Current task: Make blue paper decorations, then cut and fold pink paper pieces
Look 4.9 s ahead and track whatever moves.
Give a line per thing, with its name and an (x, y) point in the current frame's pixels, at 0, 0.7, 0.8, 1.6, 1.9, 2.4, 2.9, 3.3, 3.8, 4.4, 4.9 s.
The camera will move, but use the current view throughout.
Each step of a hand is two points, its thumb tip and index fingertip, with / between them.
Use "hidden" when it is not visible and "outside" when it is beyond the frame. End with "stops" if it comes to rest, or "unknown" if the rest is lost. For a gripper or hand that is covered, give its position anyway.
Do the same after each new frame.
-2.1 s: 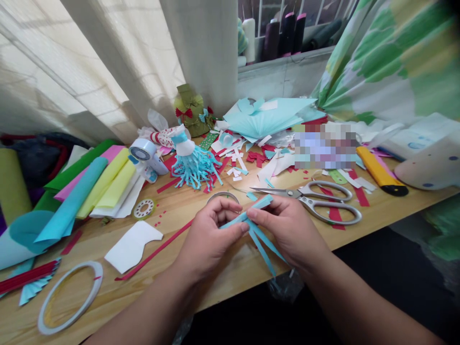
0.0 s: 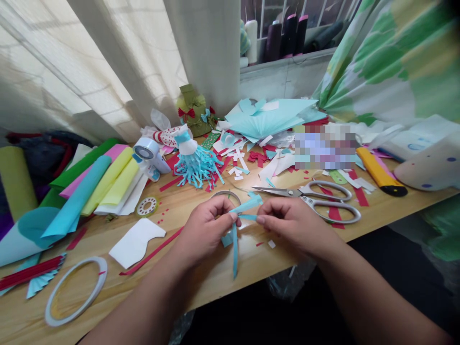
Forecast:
light blue pleated paper bow with tails: (234, 213) (238, 214) (248, 217) (260, 214) (252, 199) (239, 188) (246, 189) (245, 190) (250, 201) (245, 197) (243, 198)
left hand: (238, 214)/(235, 222) (246, 215)/(238, 220) (253, 219)/(246, 226) (236, 216)/(227, 204) (222, 199)/(217, 192) (249, 192)/(252, 180) (248, 195)/(255, 187) (241, 192)/(244, 187) (256, 206)/(265, 195) (253, 206)/(256, 191) (251, 208)/(251, 193)
right hand: (258, 219)/(262, 228) (313, 200)/(303, 192) (289, 211)/(277, 190) (277, 218)/(269, 205) (282, 205)/(275, 188) (260, 183)/(249, 180) (263, 190)/(254, 187) (263, 191)/(258, 189) (270, 199)/(255, 195) (275, 202)/(275, 193) (273, 194)/(275, 199)

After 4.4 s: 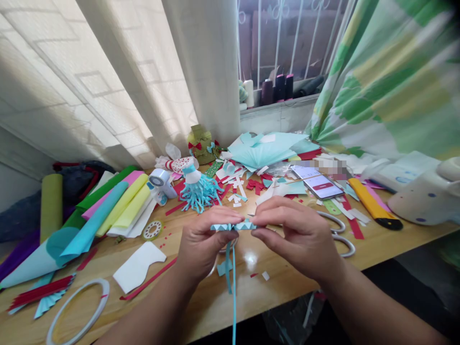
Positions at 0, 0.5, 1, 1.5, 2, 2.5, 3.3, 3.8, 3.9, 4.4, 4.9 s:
light blue pleated paper bow with tails: (233, 227) (233, 227) (235, 221) (241, 229) (241, 227) (257, 255) (263, 237) (272, 276) (272, 276) (271, 280) (265, 243)
left hand: (239, 236)/(240, 223) (236, 238)/(237, 225) (234, 226)/(234, 220) (247, 236)/(250, 225) (239, 236)/(242, 224) (241, 261)/(242, 220) (231, 231)/(241, 234) (247, 238)/(249, 222) (256, 252)/(258, 234) (252, 260)/(259, 266) (234, 232)/(228, 208)
right hand: (256, 234)/(252, 226) (258, 226)/(259, 230) (259, 227)/(258, 217) (251, 230)/(245, 226) (264, 222)/(257, 216) (259, 227)/(251, 225) (268, 218)/(259, 217) (265, 215)/(257, 217) (264, 213)/(258, 215) (291, 269)/(288, 268) (282, 245)/(279, 241)

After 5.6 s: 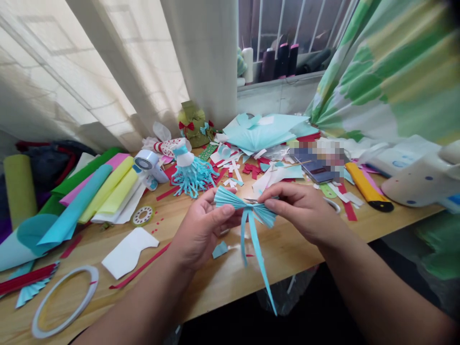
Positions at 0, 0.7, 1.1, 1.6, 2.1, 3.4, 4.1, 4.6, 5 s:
light blue pleated paper bow with tails: (249, 208) (246, 220) (236, 223) (234, 229) (230, 210) (231, 206) (232, 204) (234, 207) (238, 210)
left hand: (237, 205)/(235, 194) (240, 225)/(241, 214) (241, 227)/(244, 222) (238, 230)/(234, 233) (234, 213)/(227, 210) (232, 204)/(231, 207) (233, 204)/(229, 199) (237, 208)/(230, 201) (242, 216)/(237, 203)
right hand: (264, 202)/(260, 204) (262, 215)/(254, 220) (261, 223)/(245, 227) (255, 224)/(240, 230) (257, 219)/(259, 224) (253, 218)/(258, 224) (235, 235)/(242, 249) (258, 219)/(263, 230) (249, 214)/(249, 219)

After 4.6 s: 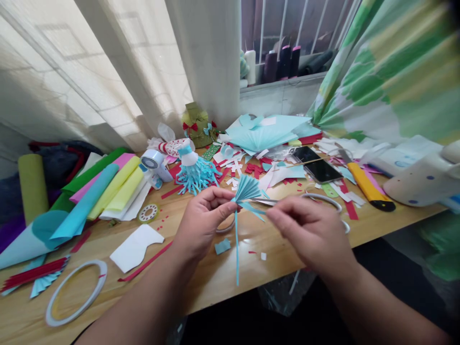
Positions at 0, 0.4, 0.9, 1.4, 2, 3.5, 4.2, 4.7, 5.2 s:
light blue pleated paper bow with tails: (237, 202) (241, 205) (242, 206) (242, 208) (242, 205) (250, 206) (237, 195) (239, 202) (240, 203)
left hand: (240, 205)/(233, 198) (245, 212)/(240, 200) (245, 211)/(243, 201) (248, 211)/(241, 209) (247, 206)/(238, 203) (246, 215)/(244, 210) (235, 200)/(236, 202) (238, 203)/(238, 204) (241, 207)/(238, 205)
right hand: (260, 215)/(265, 226) (252, 211)/(252, 216) (262, 205)/(262, 211) (259, 209)/(262, 219) (261, 213)/(264, 222) (260, 194)/(267, 205) (249, 218)/(248, 221) (238, 209)/(241, 221) (241, 214)/(244, 226)

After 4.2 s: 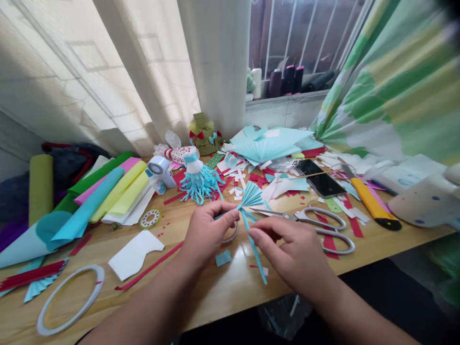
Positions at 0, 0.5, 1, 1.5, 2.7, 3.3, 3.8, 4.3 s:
light blue pleated paper bow with tails: (242, 206) (244, 213) (244, 214) (245, 219) (233, 225) (238, 223) (246, 210) (235, 231)
left hand: (240, 211)/(240, 213) (243, 214)/(242, 215) (246, 219)/(242, 216) (242, 218)/(242, 214) (241, 237)/(233, 234) (245, 239)/(242, 232) (223, 235)/(219, 229) (233, 239)/(234, 232)
right hand: (254, 231)/(252, 234) (243, 220)/(244, 233) (246, 225)/(247, 238) (258, 219)/(250, 216) (258, 229)/(258, 229) (259, 225)/(259, 224) (267, 215)/(267, 211) (248, 228)/(248, 216)

